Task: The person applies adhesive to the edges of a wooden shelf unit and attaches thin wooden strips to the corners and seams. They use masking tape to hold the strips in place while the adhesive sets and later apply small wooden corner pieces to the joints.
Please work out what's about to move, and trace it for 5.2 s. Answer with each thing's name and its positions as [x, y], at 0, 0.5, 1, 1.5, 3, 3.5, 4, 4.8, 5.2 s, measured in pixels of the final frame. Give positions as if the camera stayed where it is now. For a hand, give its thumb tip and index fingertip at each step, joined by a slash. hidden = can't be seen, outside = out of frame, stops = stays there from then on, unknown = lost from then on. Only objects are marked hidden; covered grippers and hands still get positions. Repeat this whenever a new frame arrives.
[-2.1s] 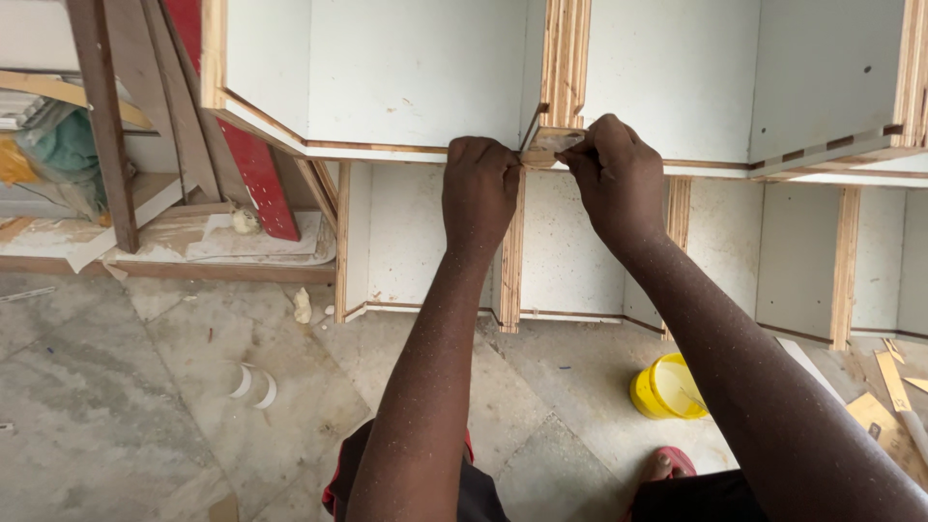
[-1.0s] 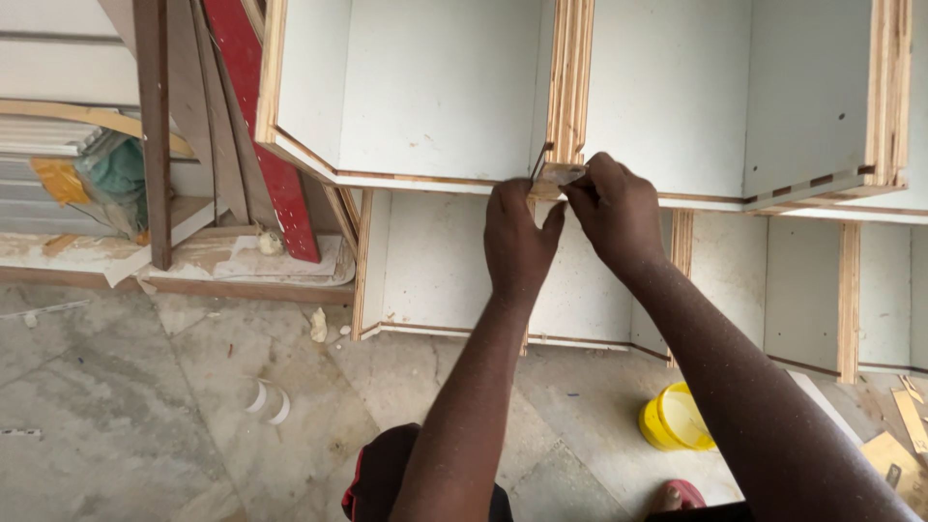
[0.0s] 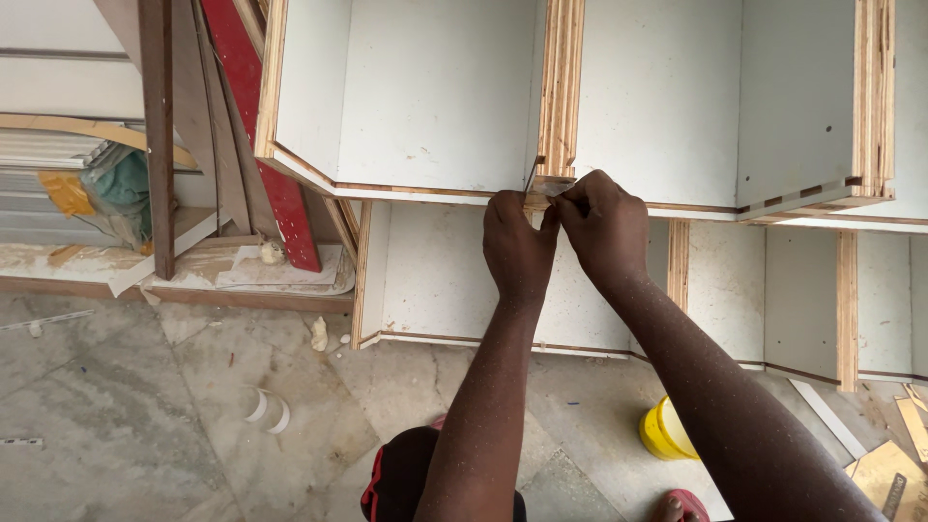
small white and tan laminate strip: [545, 193] [543, 193] [542, 192] [543, 188] [522, 204] hidden hidden [762, 336] [732, 338]
long thin wooden sliver: hidden hidden hidden hidden hidden [797, 484] [797, 484] [860, 451] [902, 428]
left hand: [556, 206]/[523, 201] [559, 204]/[525, 200] [537, 212]/[518, 191] [512, 209]/[511, 203] [539, 208]/[511, 200] [477, 226]/[469, 215] unknown
right hand: [559, 200]/[577, 202] [560, 199]/[576, 202] [559, 197]/[574, 198] [556, 195]/[571, 200] [541, 202]/[555, 203] [821, 383]/[832, 381] [816, 512]/[812, 509] [779, 476]/[780, 477] [908, 436]/[909, 433]

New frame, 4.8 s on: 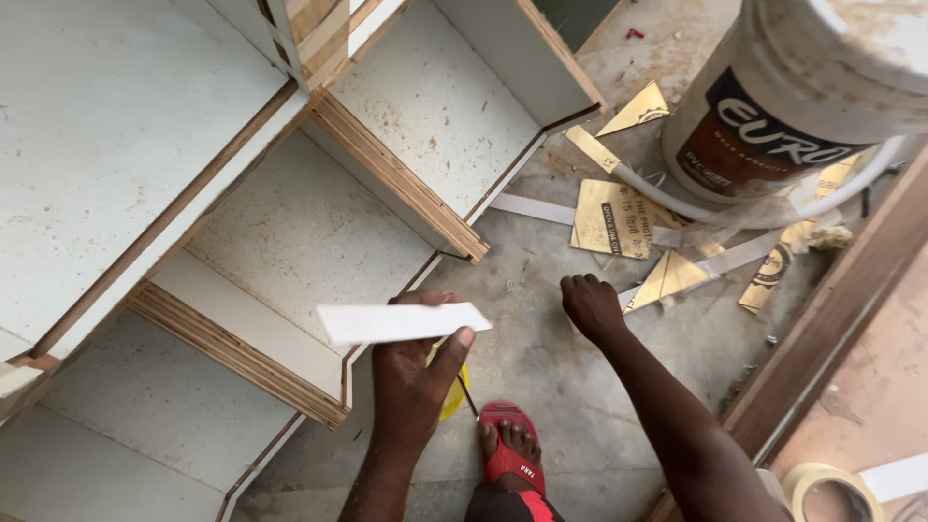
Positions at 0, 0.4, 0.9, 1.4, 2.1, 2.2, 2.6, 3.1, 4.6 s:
small white and tan laminate strip: [405, 322] [355, 403] outside outside outside outside outside outside outside
long thin wooden sliver: [582, 297] [586, 276] [179, 473] outside outside outside outside outside outside
left hand: [465, 339]/[443, 302] [414, 436]/[391, 391] outside outside outside outside outside outside outside
right hand: [572, 298]/[573, 297] [592, 291]/[592, 281] [210, 477]/[212, 460] outside outside outside outside outside outside

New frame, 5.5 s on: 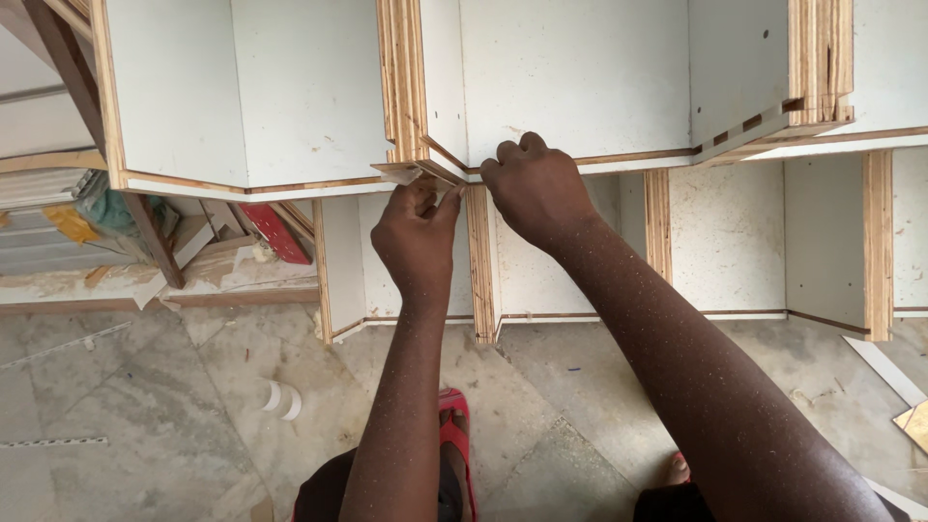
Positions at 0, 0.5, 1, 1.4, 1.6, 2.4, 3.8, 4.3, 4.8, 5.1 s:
small white and tan laminate strip: [418, 174] [421, 177] [436, 180] [456, 164] [457, 155] [468, 153] [468, 161] [471, 161] [464, 171] [440, 176]
long thin wooden sliver: [477, 184] [475, 186] [476, 185] [469, 169] hidden hidden hidden hidden [530, 174] [530, 174]
left hand: [458, 188]/[434, 183] [462, 185]/[436, 187] [456, 181]/[415, 170] [460, 182]/[412, 167] [459, 192]/[418, 169] [442, 186]/[430, 180] stops
right hand: [509, 183]/[506, 179] [505, 185]/[507, 181] [490, 187]/[493, 175] [454, 178]/[479, 171] [457, 169]/[484, 166] [468, 168]/[490, 160] [485, 180]/[494, 168] [488, 182]/[496, 166] [550, 244]/[555, 240] [766, 380]/[768, 373]

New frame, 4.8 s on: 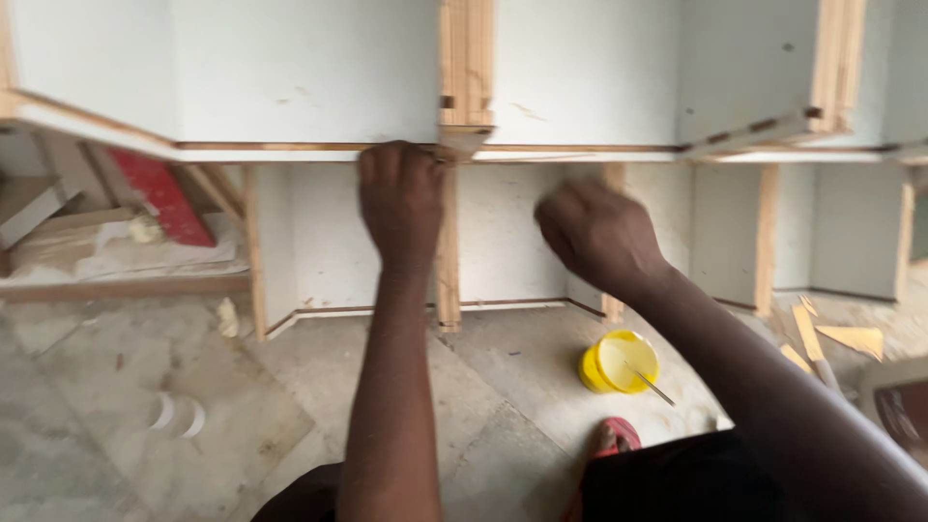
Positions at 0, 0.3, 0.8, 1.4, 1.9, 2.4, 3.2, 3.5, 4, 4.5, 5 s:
small white and tan laminate strip: [461, 142] [436, 144] [389, 167] [458, 141] [479, 129] [500, 116] [456, 127] stops
long thin wooden sliver: [536, 157] [536, 157] [536, 157] [536, 157] [536, 157] [536, 157] hidden hidden hidden hidden [487, 141]
small yellow glue tub: [619, 362] [619, 362] [619, 362] [554, 383] [318, 389] [121, 418] stops
left hand: [446, 164]/[425, 156] [445, 167]/[426, 155] [421, 184]/[407, 163] [431, 161]/[424, 158] [439, 150]/[437, 144] [459, 143]/[449, 137] [436, 144]/[429, 142] [437, 146]/[435, 142] [428, 148]/[431, 142] [434, 149]/[432, 144] [436, 146]/[430, 145]
right hand: [547, 225]/[553, 221] [685, 355]/[686, 349] [672, 400]/[662, 392] [555, 334]/[541, 319] [325, 386]/[312, 372] [410, 313]/[396, 301] [466, 143]/[484, 140] [469, 144]/[488, 143] [466, 145]/[486, 147] [468, 146]/[480, 142] [490, 128]/[493, 124]

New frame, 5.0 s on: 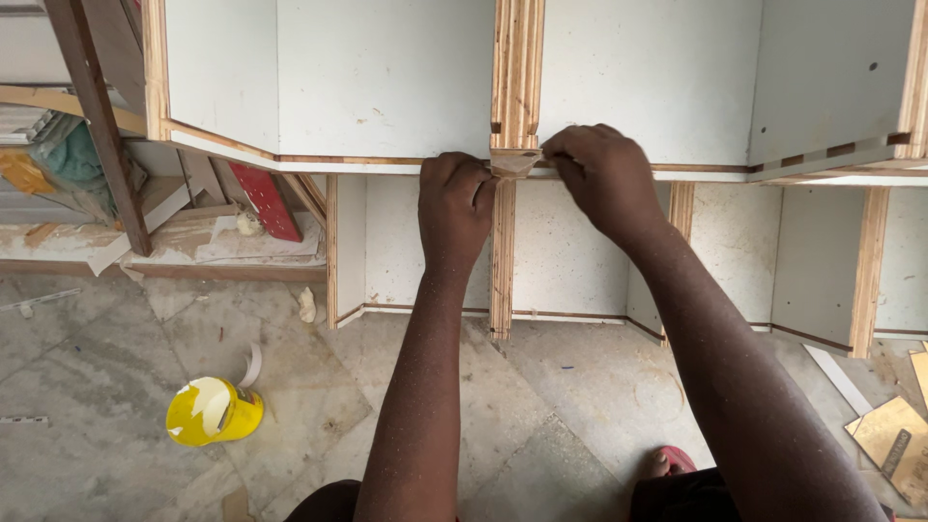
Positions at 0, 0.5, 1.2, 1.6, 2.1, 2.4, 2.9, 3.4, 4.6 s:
small white and tan laminate strip: [512, 164] [505, 166] [505, 167] [509, 164] [513, 165] [513, 164] [515, 163] [530, 158] [523, 160]
right hand: [549, 161]/[552, 156] [541, 177]/[543, 174] [541, 175]/[544, 172] [527, 184]/[540, 174] [526, 181]/[535, 168] [529, 177]/[539, 169] [525, 181]/[533, 172] [534, 178]/[545, 171] [540, 176]/[548, 165]

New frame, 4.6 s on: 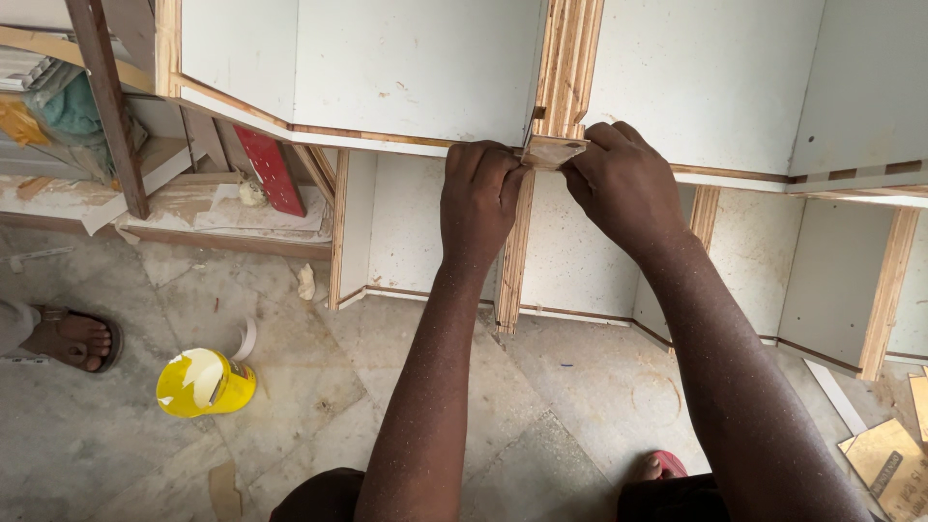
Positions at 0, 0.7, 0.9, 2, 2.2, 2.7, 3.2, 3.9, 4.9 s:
right hand: [567, 170]/[576, 159] [574, 172]/[583, 168] [565, 182]/[579, 168] [542, 173]/[574, 159] [542, 171]/[572, 156] [541, 170]/[568, 156] [551, 169]/[572, 148] [562, 178]/[576, 160] [571, 177]/[578, 167]

